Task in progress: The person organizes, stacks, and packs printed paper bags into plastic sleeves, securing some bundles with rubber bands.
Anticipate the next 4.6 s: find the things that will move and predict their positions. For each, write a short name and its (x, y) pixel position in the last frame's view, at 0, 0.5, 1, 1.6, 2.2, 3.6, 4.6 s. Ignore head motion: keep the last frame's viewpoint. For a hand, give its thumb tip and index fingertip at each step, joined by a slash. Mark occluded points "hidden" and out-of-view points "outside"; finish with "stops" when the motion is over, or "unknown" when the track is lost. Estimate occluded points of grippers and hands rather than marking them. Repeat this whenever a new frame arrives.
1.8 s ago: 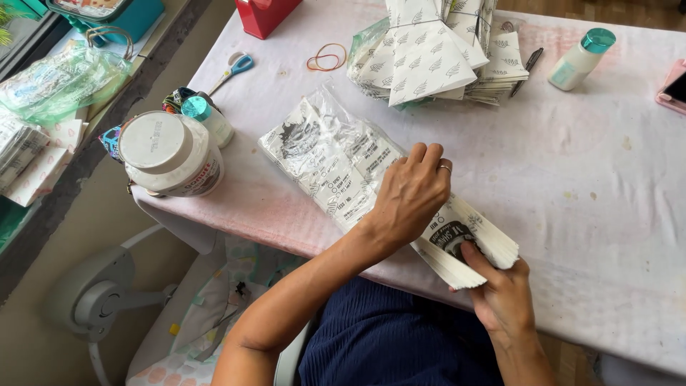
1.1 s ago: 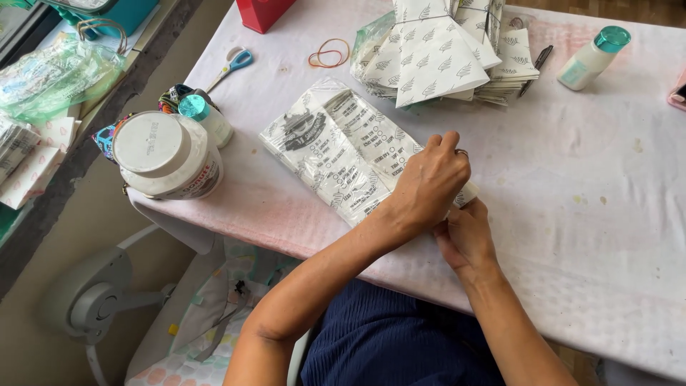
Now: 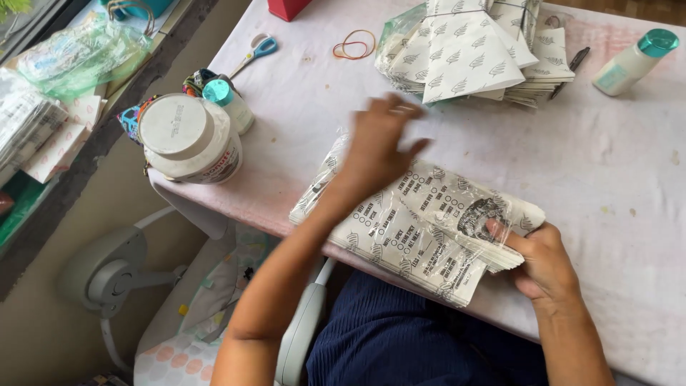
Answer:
stack of printed paper bags: (434, 209) (435, 208) (421, 203) (408, 204) (395, 208) stops
clear plastic sleeve with paper bags: (397, 220) (398, 216) (386, 214) (386, 217) (376, 215) stops
left hand: (429, 149)/(423, 116) (357, 142)/(365, 132) (429, 158)/(401, 163) (355, 139)/(359, 111) (331, 147)/(339, 139) (332, 136)/(331, 138) (321, 142)/(320, 141)
right hand: (489, 226)/(490, 210) (493, 222)/(493, 206) (479, 212)/(476, 196) (451, 200)/(458, 200) (445, 206)/(453, 197) (448, 203)/(458, 190) (447, 206)/(457, 191)

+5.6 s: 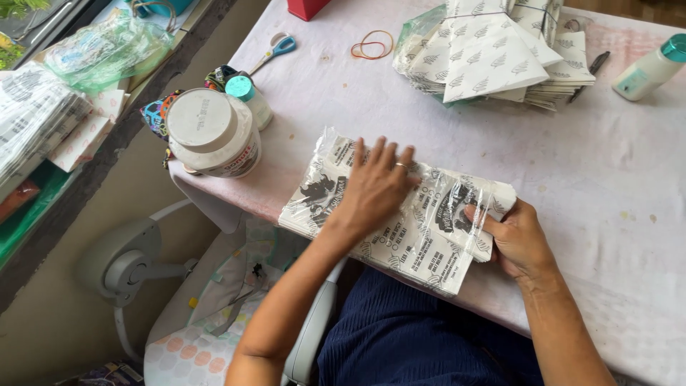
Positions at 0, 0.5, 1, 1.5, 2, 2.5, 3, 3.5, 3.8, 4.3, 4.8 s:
stack of printed paper bags: (407, 211) (397, 206) (391, 208) (426, 195) (610, 124) (577, 148) (579, 147) (582, 150) (538, 202) (522, 225) (501, 241)
clear plastic sleeve with paper bags: (391, 214) (387, 210) (384, 212) (420, 197) (598, 138) (568, 158) (574, 153) (582, 150) (538, 202) (522, 225) (501, 241)
left hand: (417, 177)/(410, 150) (488, 205)/(486, 181) (502, 203)/(511, 166) (489, 177)/(477, 151) (570, 105)/outside (547, 86)/(534, 35) (600, 134)/(616, 66) (559, 104)/(514, 90) (452, 183)/(437, 157) (446, 185)/(434, 171) (450, 182)/(428, 177)
right hand: (460, 205)/(470, 202) (472, 217)/(474, 210) (480, 203)/(478, 197) (470, 221)/(532, 164) outside/(659, 35) (568, 169)/(604, 33) (685, 186)/outside (597, 233)/(641, 212) (604, 279)/(650, 269) (601, 271)/(653, 264) (588, 262)/(601, 257)

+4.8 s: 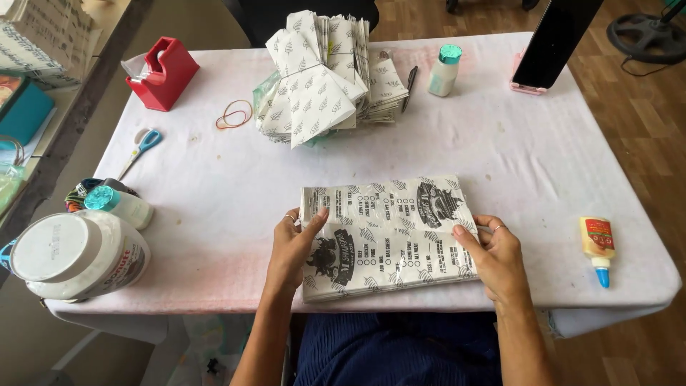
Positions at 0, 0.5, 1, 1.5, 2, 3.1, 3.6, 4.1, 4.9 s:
stack of printed paper bags: (389, 238) (408, 236) (415, 238) (408, 236) (399, 247) (391, 250) (389, 251) (393, 256) (394, 247)
clear plastic sleeve with paper bags: (389, 238) (408, 236) (415, 238) (408, 236) (399, 247) (389, 250) (387, 251) (391, 256) (394, 247)
left hand: (324, 207)/(314, 208) (317, 211)/(332, 193) (311, 197)/(320, 223) (297, 187)/(314, 202) (313, 188)/(311, 211) (365, 234)/(342, 185) (350, 229)/(350, 190) (349, 243)/(357, 222) (339, 256)/(341, 225)
right hand: (455, 227)/(466, 219) (489, 231)/(483, 245) (469, 246)/(494, 216) (465, 250)/(488, 214) (446, 246)/(482, 224) (411, 278)/(403, 238) (414, 288)/(409, 239) (363, 298)/(340, 295) (478, 259)/(483, 234)

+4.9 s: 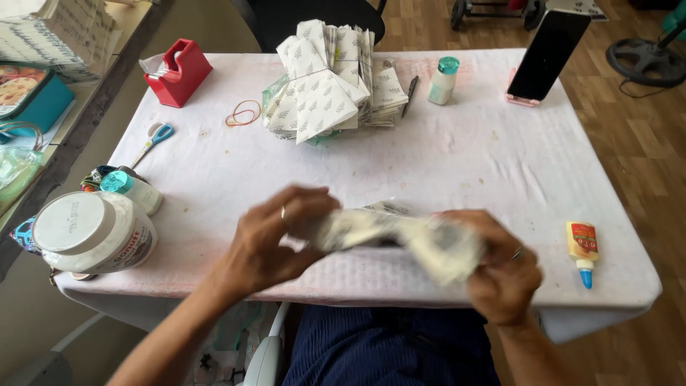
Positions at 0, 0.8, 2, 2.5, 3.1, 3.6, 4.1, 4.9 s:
stack of printed paper bags: (386, 234) (437, 182) (437, 192) (437, 185) (443, 184) (447, 178) (456, 179) (460, 182)
clear plastic sleeve with paper bags: (386, 234) (435, 188) (437, 195) (437, 191) (440, 189) (443, 184) (451, 186) (455, 189)
left hand: (334, 238)/(338, 207) (438, 162)/(426, 127) (428, 131)/(398, 130) (352, 97)/(385, 98) (384, 82)/(396, 76) (445, 220)/(401, 122) (451, 190)/(391, 122) (464, 180)/(445, 76)
right hand: (463, 250)/(469, 227) (488, 163)/(494, 114) (469, 108)/(476, 120) (478, 102)/(484, 103) (422, 205)/(423, 136) (409, 196)/(412, 148) (496, 170)/(590, 61) (489, 196)/(559, 100)

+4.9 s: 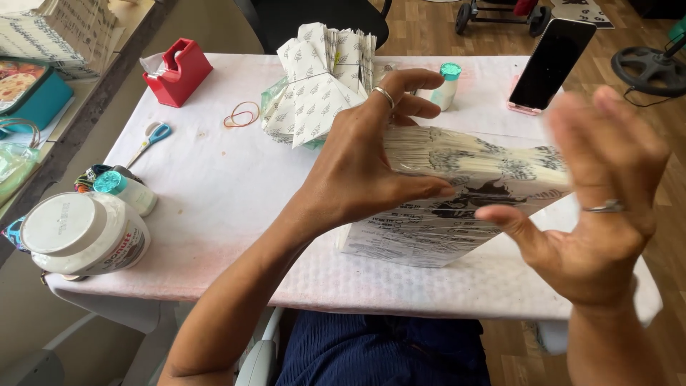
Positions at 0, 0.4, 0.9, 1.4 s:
stack of printed paper bags: (450, 195) (428, 202) (434, 191) (443, 170)
clear plastic sleeve with paper bags: (445, 202) (426, 207) (434, 191) (443, 170)
left hand: (454, 193)/(437, 86) (447, 183)/(435, 89) (441, 150)/(424, 105) (425, 196)/(423, 201)
right hand: (479, 210)/(553, 114) (438, 205)/(455, 142) (501, 153)/(502, 128) (483, 207)/(518, 202)

